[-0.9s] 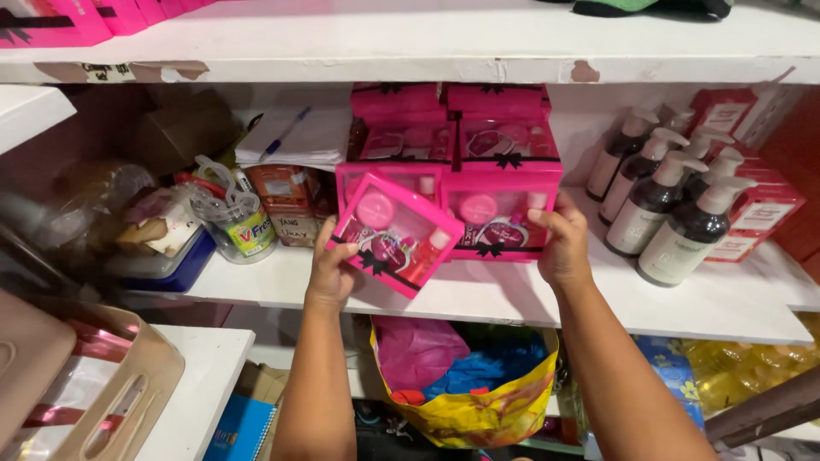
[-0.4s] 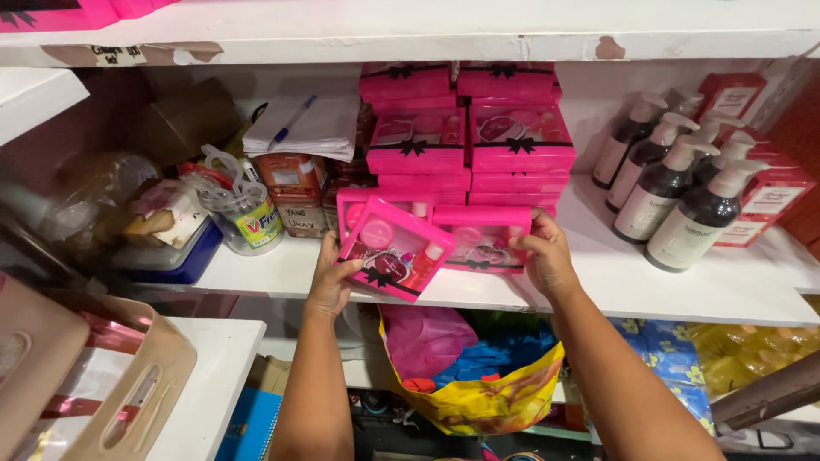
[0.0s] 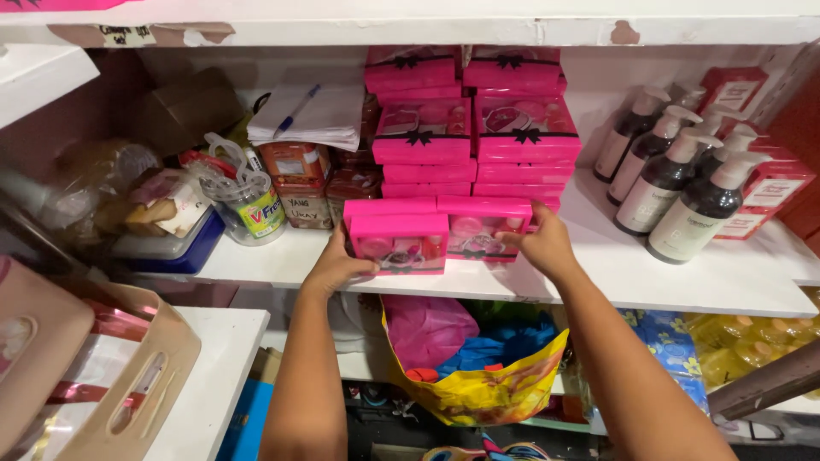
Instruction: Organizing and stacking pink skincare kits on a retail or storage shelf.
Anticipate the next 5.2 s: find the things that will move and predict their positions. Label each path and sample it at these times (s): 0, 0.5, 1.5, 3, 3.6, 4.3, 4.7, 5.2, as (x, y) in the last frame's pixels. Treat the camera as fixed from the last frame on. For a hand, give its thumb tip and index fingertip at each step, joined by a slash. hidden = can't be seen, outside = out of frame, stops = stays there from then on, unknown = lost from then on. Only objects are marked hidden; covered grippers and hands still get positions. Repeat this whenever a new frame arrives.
pink skincare kit with black bow: (397, 239) (398, 244) (385, 255) (416, 258) stops
pink skincare kit with black bow: (484, 229) (484, 234) (484, 248) (500, 252) stops
left hand: (375, 266)/(357, 213) (376, 268)/(350, 222) (385, 276)/(332, 232) (381, 90)/outside outside outside outside outside
right hand: (498, 236)/(514, 207) (500, 247)/(525, 221) (512, 256)/(540, 228) (438, 80)/outside outside outside outside outside

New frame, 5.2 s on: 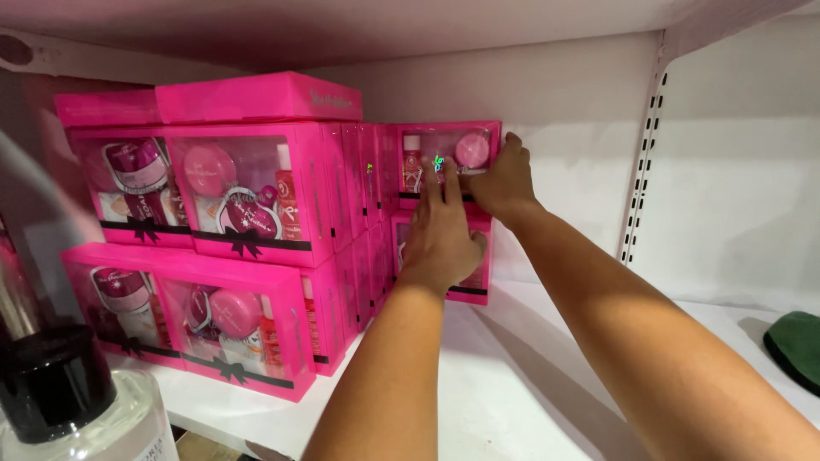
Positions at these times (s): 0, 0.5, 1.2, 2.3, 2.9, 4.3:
pair of pink skincare kits: (447, 165) (450, 162) (538, 186) hidden hidden outside
left hand: (476, 238)/(445, 155) (493, 238)/(425, 162) (491, 169)/(463, 176) unknown
right hand: (453, 179)/(512, 135) (458, 167)/(472, 147) (568, 190)/(558, 190) unknown

